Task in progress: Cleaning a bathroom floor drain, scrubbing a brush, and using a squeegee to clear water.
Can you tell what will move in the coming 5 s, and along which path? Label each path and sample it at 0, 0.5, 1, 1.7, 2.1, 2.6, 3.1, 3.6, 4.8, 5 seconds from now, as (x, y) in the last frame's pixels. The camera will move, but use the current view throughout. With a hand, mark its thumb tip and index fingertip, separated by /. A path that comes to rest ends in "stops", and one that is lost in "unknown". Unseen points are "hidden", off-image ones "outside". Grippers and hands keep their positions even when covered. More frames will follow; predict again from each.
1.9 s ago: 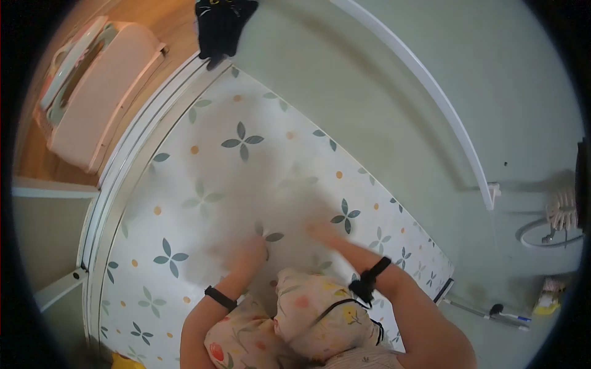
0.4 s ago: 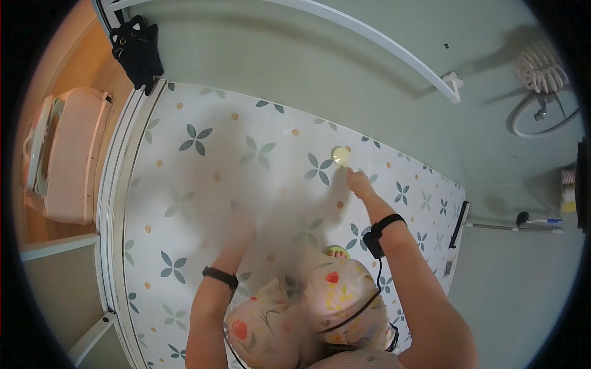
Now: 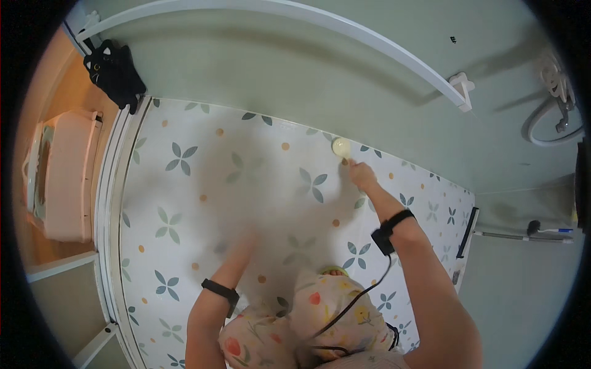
pale yellow long-handled scrub brush: (344, 154) hidden hidden (397, 199) (399, 201) (345, 233) (399, 249) (380, 263) (369, 263) (362, 278)
left hand: (255, 231)/(255, 230) (257, 227)/(254, 226) (268, 218)/(265, 217) (308, 214)/(303, 216) (302, 213)/(300, 214) (315, 224)/(312, 221) (316, 237)/(315, 235) (320, 233)/(317, 231) (310, 191)/(300, 192) (318, 183)/(303, 183)
right hand: (345, 166)/(348, 168) (329, 246)/(330, 243) (364, 234)/(365, 236) (399, 211)/(398, 217) (400, 208)/(399, 219) (356, 243)/(360, 245) (391, 255)/(389, 267) (375, 275)/(376, 277) (374, 273)/(362, 279) (358, 294)/(354, 291)

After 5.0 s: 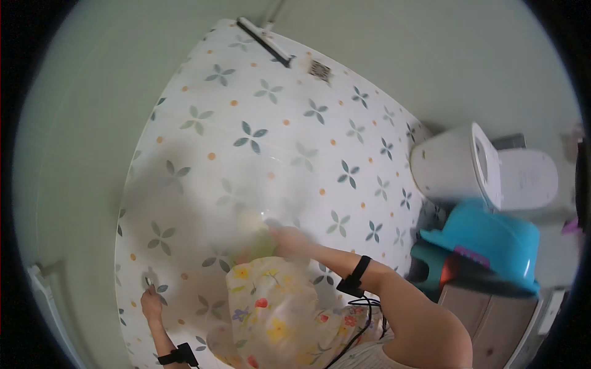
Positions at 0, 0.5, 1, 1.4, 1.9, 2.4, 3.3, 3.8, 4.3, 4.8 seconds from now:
pale yellow long-handled scrub brush: (259, 223) (376, 278) (367, 283) (360, 286) (367, 278) (381, 277) (383, 277) (386, 254) (368, 189) (385, 190)
small toothbrush with yellow end: (148, 284) (173, 262) (162, 272) (169, 265) (206, 270) (233, 255) hidden hidden hidden hidden
left hand: (152, 286)/(155, 293) (174, 266)/(175, 273) (164, 272)/(165, 280) (171, 268)/(172, 273) (206, 273)/(201, 275) (236, 257)/(228, 257) (227, 259)/(223, 262) (218, 252)/(212, 256) (280, 180)/(272, 183) (277, 170)/(272, 171)
right hand: (275, 236)/(273, 232) (377, 280)/(372, 287) (329, 289)/(327, 289) (357, 295)/(356, 298) (360, 288)/(358, 294) (377, 284)/(371, 292) (379, 281)/(381, 284) (388, 260)/(385, 255) (370, 200)/(369, 197) (383, 199)/(382, 194)

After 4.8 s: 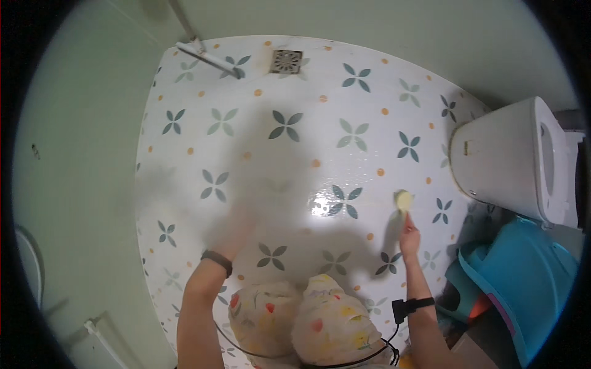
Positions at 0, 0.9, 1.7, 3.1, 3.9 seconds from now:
pale yellow long-handled scrub brush: (405, 208) (379, 192) (406, 203) (310, 113) (295, 72)
small toothbrush with yellow end: hidden hidden hidden (215, 205) (235, 189)
left hand: (257, 207)/(254, 208) (258, 206)/(256, 204) (236, 214)/(236, 213) (216, 213)/(212, 212) (234, 195)/(231, 198)
right hand: (401, 222)/(402, 212) (378, 211)/(378, 211) (399, 214)/(403, 210) (322, 122)/(318, 118) (307, 74)/(305, 73)

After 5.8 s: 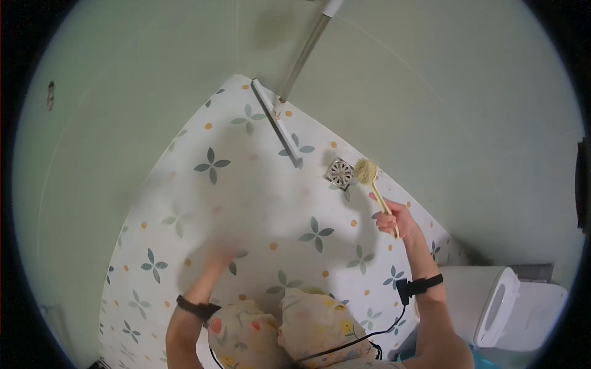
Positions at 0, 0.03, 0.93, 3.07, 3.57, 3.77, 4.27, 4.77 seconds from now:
pale yellow long-handled scrub brush: (375, 189) (369, 190) (316, 223) hidden hidden hidden hidden hidden
left hand: (246, 236)/(240, 237) (250, 231)/(244, 231) (240, 198)/(241, 199) unknown
right hand: (389, 198)/(373, 195) (383, 202)/(367, 199) (331, 230)/(314, 232) unknown

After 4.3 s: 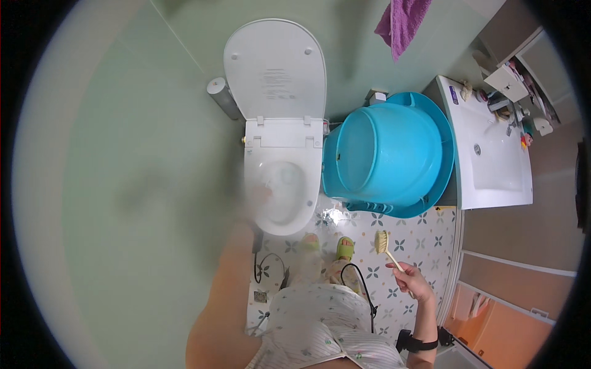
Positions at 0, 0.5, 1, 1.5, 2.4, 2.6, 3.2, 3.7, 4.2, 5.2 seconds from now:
pale yellow long-handled scrub brush: (391, 256) (401, 260) (464, 259) (525, 204) (508, 117) (511, 120) (494, 161) (483, 165) (470, 154) (484, 167)
small toothbrush with yellow end: hidden hidden (309, 188) (455, 205) (480, 157) (482, 150) (480, 161) (465, 166) (450, 170) hidden
chrome faucet lever: (497, 105) (497, 105) (497, 105) (497, 105) (505, 99) stops
left hand: (272, 192)/(271, 191) (278, 177)/(276, 176) (306, 176)/(310, 179) (460, 184)/(460, 189) (481, 145)/(479, 144) (484, 139)/(482, 139) (484, 148)/(481, 145) (490, 153)/(476, 144) (451, 163)/(451, 163) (491, 153)/(489, 156)
right hand: (395, 271)/(389, 268) (406, 276)/(400, 273) (460, 274)/(455, 273) (529, 209)/(523, 206) (515, 112)/(512, 105) (517, 113)/(514, 105) (496, 159)/(492, 168) (484, 158)/(480, 165) (465, 160)/(466, 152) (487, 146)/(484, 144)

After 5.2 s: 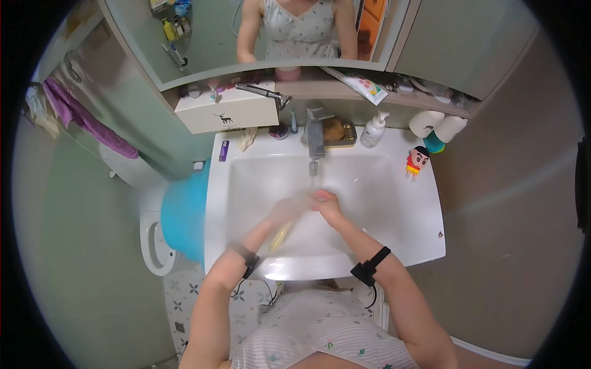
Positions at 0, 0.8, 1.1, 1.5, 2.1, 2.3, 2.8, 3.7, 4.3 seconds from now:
pale yellow long-handled scrub brush: (284, 231) (283, 228) (283, 226) (264, 227) (267, 234) (274, 231) (281, 227) (291, 223) (311, 220)
left hand: (306, 208)/(303, 212) (301, 214)/(299, 216) (301, 217)/(297, 221) (278, 210)/(274, 215) (278, 221)/(276, 224) (285, 218)/(284, 221) (292, 216)/(291, 219) (301, 213)/(298, 216) (318, 210)/(315, 212)
right hand: (308, 198)/(310, 196) (310, 198)/(312, 197) (346, 177)/(347, 182) (332, 199)/(326, 196) (310, 207)/(309, 206) (308, 199)/(308, 199) (345, 135)/(338, 137) (333, 100)/(327, 103) (349, 142)/(346, 144)

